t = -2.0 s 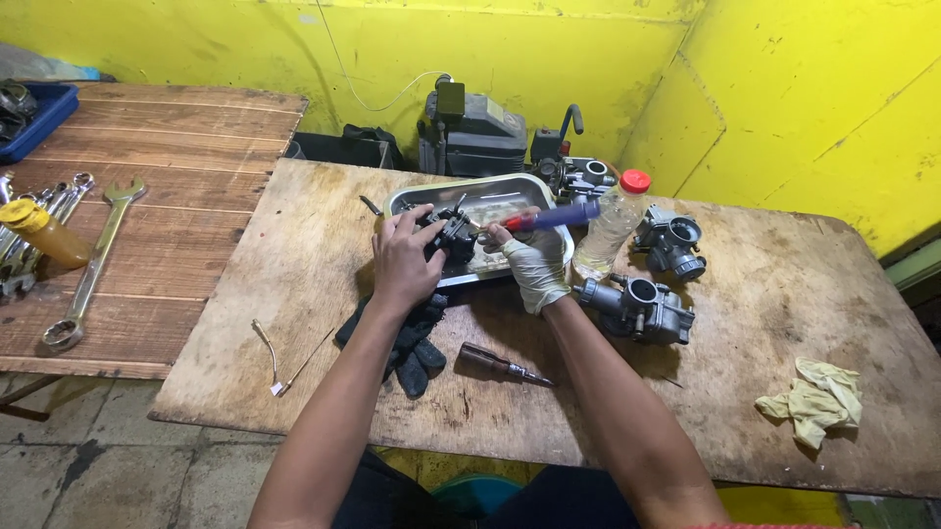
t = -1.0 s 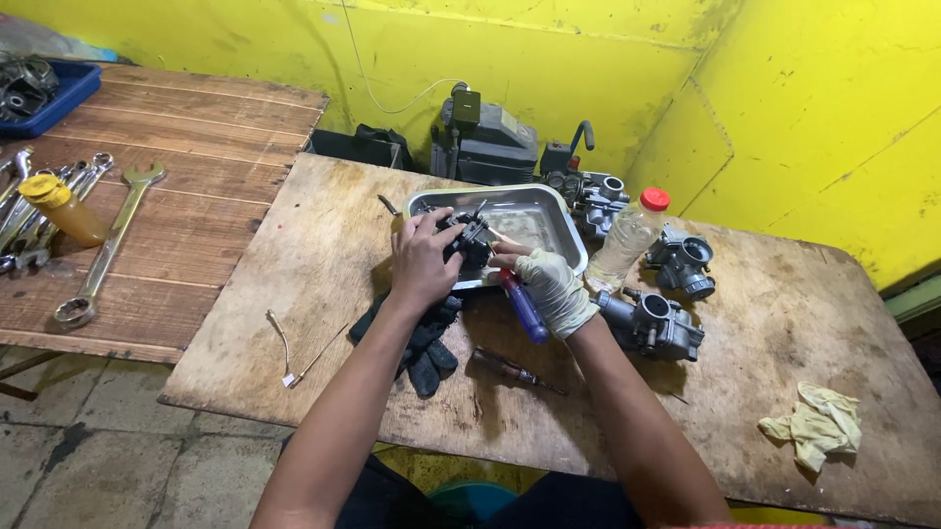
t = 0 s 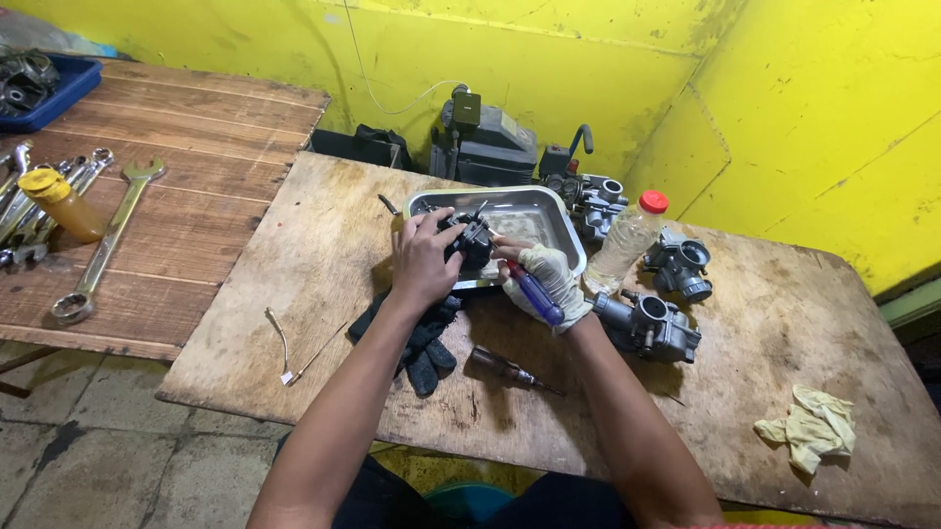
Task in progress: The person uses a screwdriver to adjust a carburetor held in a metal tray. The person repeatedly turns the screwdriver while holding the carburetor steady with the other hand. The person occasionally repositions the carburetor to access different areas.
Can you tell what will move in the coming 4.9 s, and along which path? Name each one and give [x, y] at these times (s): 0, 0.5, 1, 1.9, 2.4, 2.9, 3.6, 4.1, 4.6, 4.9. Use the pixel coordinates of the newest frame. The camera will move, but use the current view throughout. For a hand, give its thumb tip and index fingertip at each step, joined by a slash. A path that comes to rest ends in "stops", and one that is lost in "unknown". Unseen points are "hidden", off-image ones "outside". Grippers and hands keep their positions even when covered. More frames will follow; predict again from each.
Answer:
blue and red handled screwdriver: [528, 285] [529, 285] [525, 285] [523, 285] [553, 254] [569, 227] [560, 231] stops
right hand: [499, 264]/[489, 252] [503, 266]/[492, 253] [499, 264]/[485, 251] [499, 273]/[482, 251] [500, 239]/[494, 231] [509, 229]/[516, 223] [503, 234]/[513, 229] [498, 235]/[509, 232] [504, 228]/[505, 228] [498, 233]/[503, 233]

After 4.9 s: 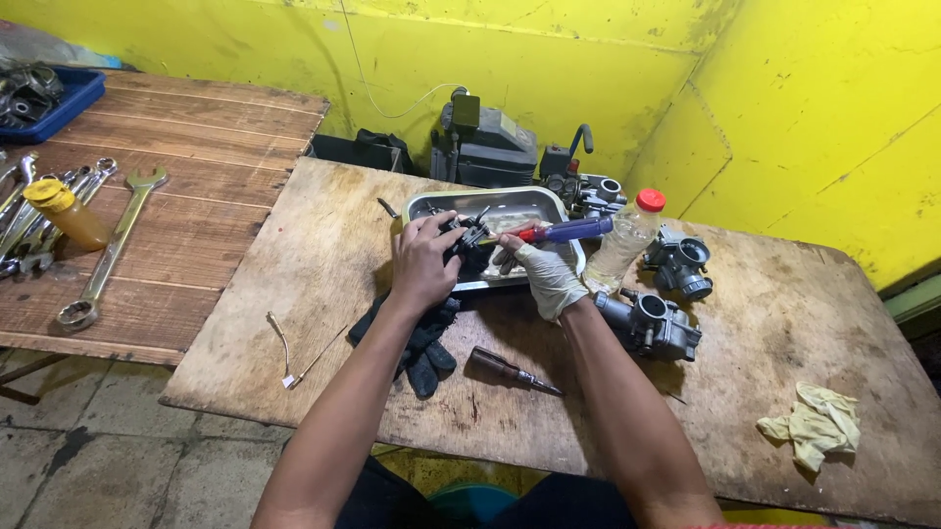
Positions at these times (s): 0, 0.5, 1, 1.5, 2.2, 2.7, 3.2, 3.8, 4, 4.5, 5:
blue and red handled screwdriver: [553, 234] [549, 237] [561, 236] [559, 238] [561, 238] [555, 245] [559, 253] [568, 251] stops

